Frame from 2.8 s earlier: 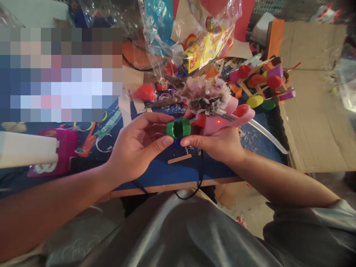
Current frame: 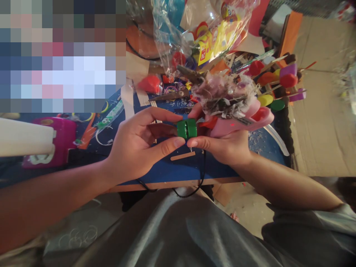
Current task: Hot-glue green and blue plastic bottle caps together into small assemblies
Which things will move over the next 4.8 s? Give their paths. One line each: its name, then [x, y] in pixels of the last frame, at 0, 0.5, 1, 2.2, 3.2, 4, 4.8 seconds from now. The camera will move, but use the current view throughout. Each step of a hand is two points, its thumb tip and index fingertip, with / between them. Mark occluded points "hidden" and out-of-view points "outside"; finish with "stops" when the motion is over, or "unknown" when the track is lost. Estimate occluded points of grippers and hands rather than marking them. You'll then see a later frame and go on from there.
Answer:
green bottle cap: [181, 130] [181, 131] [180, 131] [182, 134] [183, 137] [175, 128] [180, 131]
green bottle cap: [191, 128] [190, 129] hidden [191, 133] [190, 136] hidden [194, 129]
pink hot glue gun: [234, 121] [234, 121] hidden [235, 125] [239, 127] hidden [240, 121]
left hand: [188, 146]/[179, 125] [184, 147]/[180, 128] [184, 147]/[178, 131] [185, 153]/[179, 135] [186, 159]/[181, 136] [182, 149]/[171, 128] [190, 157]/[182, 125]

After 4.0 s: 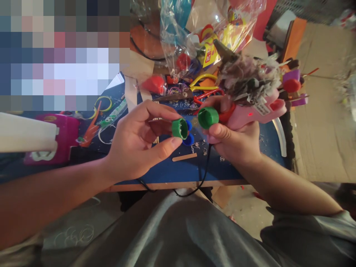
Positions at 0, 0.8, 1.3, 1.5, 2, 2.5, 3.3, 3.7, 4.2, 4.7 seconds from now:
green bottle cap: [180, 129] [185, 131] [187, 134] [186, 134] [187, 132] [187, 135] [171, 115] [174, 114] [177, 116] [173, 113]
green bottle cap: hidden [198, 130] [196, 133] [196, 132] [197, 131] [196, 133] [202, 111] [194, 113] hidden hidden
pink hot glue gun: hidden hidden [242, 128] [240, 127] hidden [239, 129] [242, 103] [233, 103] [239, 106] hidden
left hand: [186, 150]/[176, 129] [194, 158]/[188, 126] [188, 152]/[188, 131] [188, 157]/[187, 131] [194, 155]/[186, 131] [194, 154]/[187, 131] [176, 123]/[171, 107] [178, 126]/[174, 105] [175, 115]/[180, 108] [171, 112]/[172, 106]

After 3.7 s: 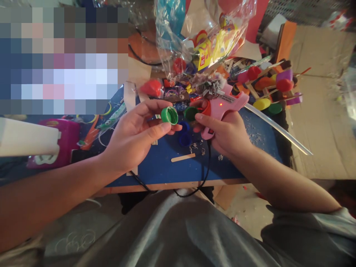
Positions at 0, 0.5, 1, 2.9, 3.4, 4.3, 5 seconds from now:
green bottle cap: [170, 116] [173, 118] [169, 115] [170, 118] [172, 117] [182, 132] [181, 137]
green bottle cap: [191, 114] hidden hidden [199, 138] stops
pink hot glue gun: [221, 104] [223, 107] [222, 107] [262, 133] [265, 128] stops
left hand: [174, 127]/[170, 108] [171, 117]/[176, 110] [167, 114]/[168, 108] [172, 117]/[167, 110] [172, 119]/[170, 110] [189, 146]/[182, 126] [186, 152]/[182, 133]
right hand: [189, 117]/[197, 108] [187, 123]/[199, 113] [192, 138]/[192, 112] [271, 137]/[264, 140] [243, 119]/[240, 125] [183, 144]/[184, 148] [184, 145]/[188, 151]

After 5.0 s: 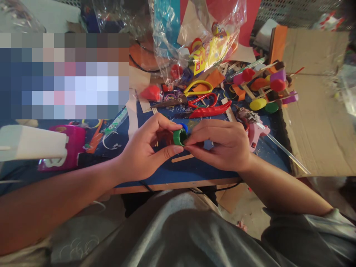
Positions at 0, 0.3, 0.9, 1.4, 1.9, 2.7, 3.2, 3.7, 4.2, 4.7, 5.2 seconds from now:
green bottle cap: [180, 137] [179, 136] [170, 122] [165, 116] [165, 114] [167, 117] [170, 121] [167, 116] [169, 124] [170, 125] [167, 123]
red utility knife: [209, 112] [209, 112] [203, 114] [204, 108] [199, 128] [199, 129] [203, 127] [197, 134] stops
left hand: [184, 152]/[180, 134] [182, 149]/[181, 131] [178, 135]/[168, 119] [172, 128]/[160, 114] [173, 128]/[164, 109] [174, 130]/[166, 110] [174, 133]/[175, 115] [171, 125]/[169, 111] [173, 144]/[166, 121] [181, 151]/[168, 124] [177, 147]/[161, 120]
right hand: [183, 145]/[186, 150] [182, 144]/[184, 148] [201, 119]/[194, 116] [209, 115]/[198, 102] [194, 133]/[183, 126] [195, 135]/[181, 125] [196, 133]/[183, 122] [196, 145]/[179, 129] [194, 147]/[179, 134] [192, 147]/[179, 133] [193, 145]/[180, 131]

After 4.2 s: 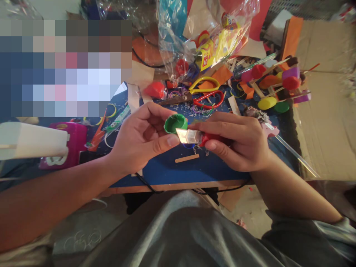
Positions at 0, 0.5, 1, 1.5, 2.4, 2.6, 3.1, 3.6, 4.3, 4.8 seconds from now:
red utility knife: [206, 139] [205, 138] [207, 136] [205, 137] [206, 136] [207, 133] [203, 139] [202, 138] [204, 138] [221, 110]
left hand: [178, 145]/[171, 119] [187, 153]/[173, 123] [183, 148]/[167, 119] [189, 150]/[167, 121] [187, 147]/[168, 118] [185, 146]/[164, 118] [182, 152]/[166, 118] [181, 166]/[161, 122] [179, 167]/[161, 117] [185, 148]/[171, 128]
right hand: [201, 149]/[185, 133] [199, 148]/[185, 133] [200, 146]/[185, 131] [198, 146]/[184, 132] [200, 146]/[185, 131] [200, 142]/[187, 127] [201, 146]/[185, 133] [200, 147]/[183, 133] [199, 147]/[184, 133] [213, 129]/[202, 112]

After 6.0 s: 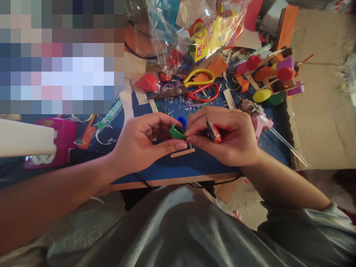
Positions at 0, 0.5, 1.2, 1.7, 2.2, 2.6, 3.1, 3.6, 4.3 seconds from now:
red utility knife: [213, 131] [224, 117] [223, 111] [217, 124] [223, 114] [246, 99] [234, 108] [218, 129] [228, 116]
left hand: [195, 155]/[180, 134] [196, 149]/[185, 131] [194, 146]/[186, 126] [197, 145]/[188, 129] [195, 146]/[188, 128] [193, 136]/[191, 126] [195, 140]/[194, 125] [198, 148]/[188, 133] [195, 146]/[191, 128]
right hand: [184, 140]/[189, 143] [190, 133]/[187, 134] [187, 129]/[192, 133] [183, 138]/[188, 140] [182, 140]/[189, 140] [207, 110]/[206, 119] [193, 127]/[196, 124] [189, 136]/[193, 141] [187, 128]/[199, 126]

